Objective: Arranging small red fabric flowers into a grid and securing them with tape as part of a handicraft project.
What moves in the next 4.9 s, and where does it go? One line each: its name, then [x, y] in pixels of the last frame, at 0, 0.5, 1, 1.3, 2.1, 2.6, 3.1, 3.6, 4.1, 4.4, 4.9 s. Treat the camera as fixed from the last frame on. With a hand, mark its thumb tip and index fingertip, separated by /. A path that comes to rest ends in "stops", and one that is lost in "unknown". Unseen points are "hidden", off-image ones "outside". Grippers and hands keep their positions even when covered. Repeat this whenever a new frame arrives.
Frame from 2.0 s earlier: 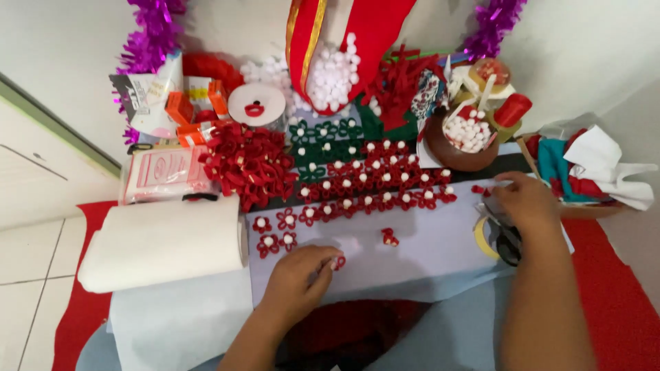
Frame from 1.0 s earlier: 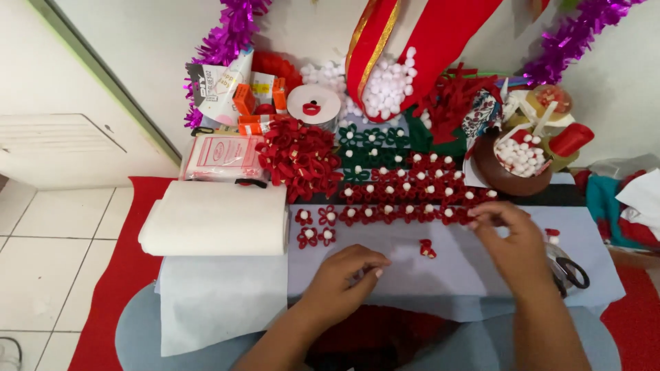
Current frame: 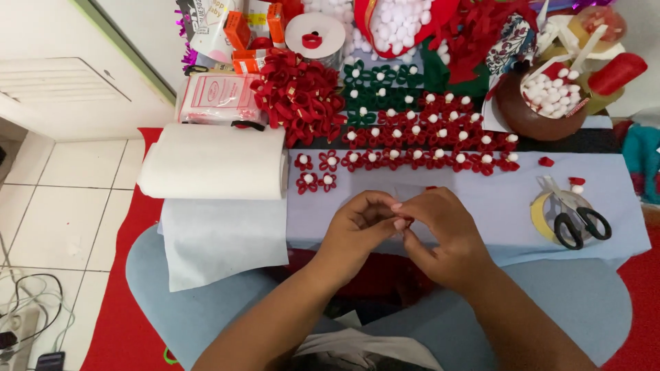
red fabric petal: [404, 218] [401, 216] [397, 210] [398, 210] [388, 216] stops
left hand: [404, 221]/[400, 203] [394, 221]/[389, 194] [387, 206]/[388, 198] [385, 207]/[388, 200] [367, 205]/[376, 196] [367, 206]/[376, 197] [364, 214]/[377, 199] [364, 220]/[377, 207] [363, 219]/[377, 206] [364, 215]/[378, 200] [364, 206]/[376, 196]
right hand: [401, 218]/[394, 204] [406, 223]/[405, 207] [391, 215]/[400, 201] [396, 210]/[399, 203] [391, 218]/[392, 213] [389, 224]/[392, 214] [392, 231]/[394, 215] [401, 233]/[404, 216] [469, 214]/[466, 206] [609, 189]/[617, 182] [432, 201]/[444, 178]

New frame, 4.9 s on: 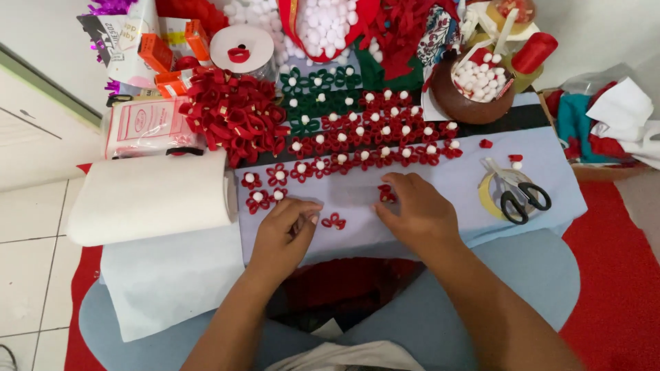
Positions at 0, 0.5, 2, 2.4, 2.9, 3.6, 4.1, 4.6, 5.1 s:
red fabric petal: [387, 197] [401, 192] [410, 186] [358, 217] [345, 228] [337, 225] [337, 227] stops
red fabric petal with gold band: [385, 189] [399, 189] [374, 194] stops
left hand: [312, 221]/[322, 209] [311, 223]/[321, 213] [313, 226]/[324, 220] [319, 230]/[331, 222] [332, 235]/[331, 225] [337, 239]/[337, 229] [334, 232]/[340, 229] [332, 230]/[338, 225] [332, 227]/[337, 223]
right hand: [380, 205]/[389, 180] [404, 202]/[398, 183] [414, 187]/[407, 176] [371, 225]/[360, 206] [358, 230]/[346, 215] [350, 237]/[346, 221] [341, 235]/[341, 221] [344, 234]/[345, 225] [344, 237]/[347, 232]

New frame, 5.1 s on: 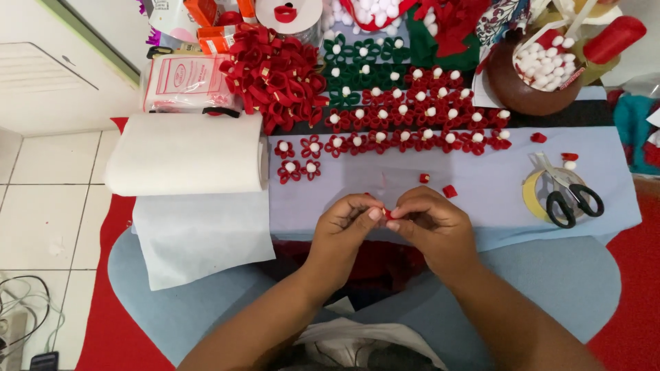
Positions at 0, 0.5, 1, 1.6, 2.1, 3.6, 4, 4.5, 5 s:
left hand: [378, 210]/[383, 205] [382, 216]/[384, 211] [383, 219]/[384, 210] [385, 223]/[381, 220] [381, 221]/[380, 217] [376, 218]/[377, 212] [374, 217]/[375, 211] [376, 214]/[379, 207] [381, 217]/[380, 212]
right hand: [389, 221]/[392, 216] [393, 215]/[398, 215] [391, 221]/[395, 219] [394, 223]/[396, 228] [388, 224]/[391, 230] [388, 225]/[394, 214] [393, 215]/[403, 192] [392, 213]/[404, 188] [391, 219]/[406, 174]

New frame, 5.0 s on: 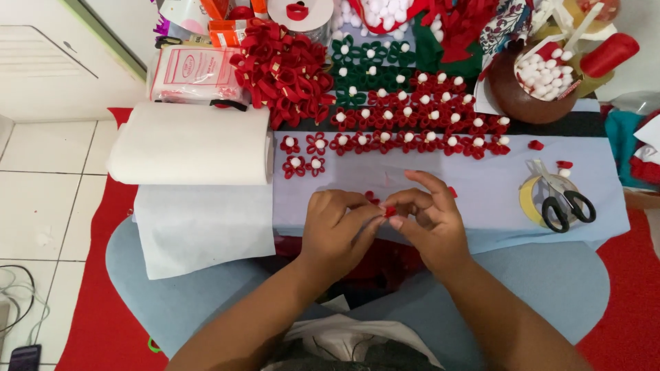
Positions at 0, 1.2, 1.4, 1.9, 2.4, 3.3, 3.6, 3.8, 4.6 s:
red fabric petal: [389, 210] [394, 214] [392, 212] [393, 215] [390, 212] [380, 210] [377, 211] [381, 206] [367, 198]
left hand: [385, 212]/[384, 208] [390, 212]/[389, 210] [387, 212]/[387, 202] [391, 221]/[384, 201] [383, 209]/[380, 195] [377, 205]/[370, 190] [375, 207]/[366, 192] [368, 201]/[367, 188] [368, 200]/[359, 192]
right hand: [392, 217]/[409, 172] [388, 225]/[401, 176] [386, 223]/[399, 176] [391, 219]/[404, 198] [387, 218]/[398, 194] [381, 213]/[383, 210] [383, 214]/[382, 212] [386, 205]/[391, 204] [402, 210]/[410, 193]

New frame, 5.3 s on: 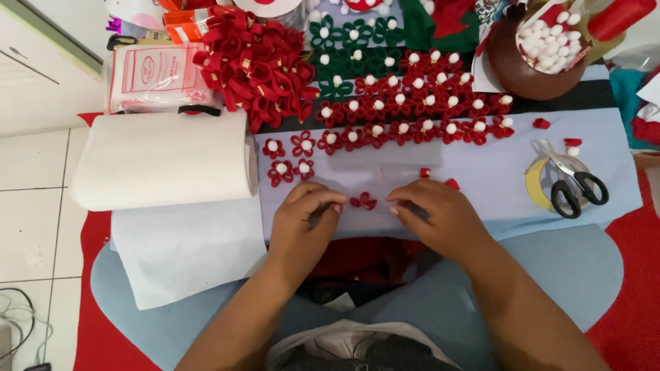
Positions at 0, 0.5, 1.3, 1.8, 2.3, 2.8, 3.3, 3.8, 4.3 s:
left hand: [337, 204]/[348, 198] [348, 211]/[350, 193] [351, 215]/[356, 189] [353, 213]/[359, 186] [354, 214]/[359, 176] [352, 210]/[361, 172] [354, 210]/[362, 172] [353, 210]/[359, 173] [359, 211]/[360, 173]
right hand: [396, 206]/[389, 198] [386, 210]/[381, 201] [387, 208]/[380, 199] [387, 209]/[381, 194] [379, 208]/[366, 184] [377, 208]/[361, 185] [372, 207]/[362, 182] [371, 210]/[363, 182] [369, 212]/[362, 183]

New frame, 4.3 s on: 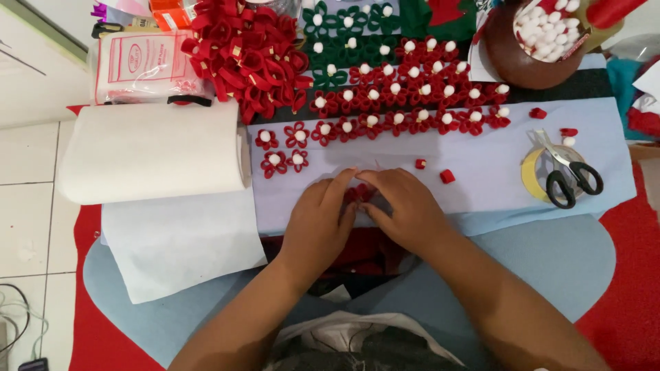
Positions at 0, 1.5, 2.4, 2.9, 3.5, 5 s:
red fabric petal: [537, 113] [537, 113] [397, 223] [389, 222] [383, 212] [367, 199]
left hand: [353, 203]/[355, 164] [358, 215]/[347, 168] [389, 247]/[385, 218] [381, 234]/[379, 218] [371, 222]/[372, 207] [351, 203]/[359, 174]
right hand: [363, 203]/[357, 174] [560, 117]/[557, 107] [409, 229]/[407, 214] [398, 226]/[396, 216] [379, 231]/[382, 204] [371, 210]/[376, 204]

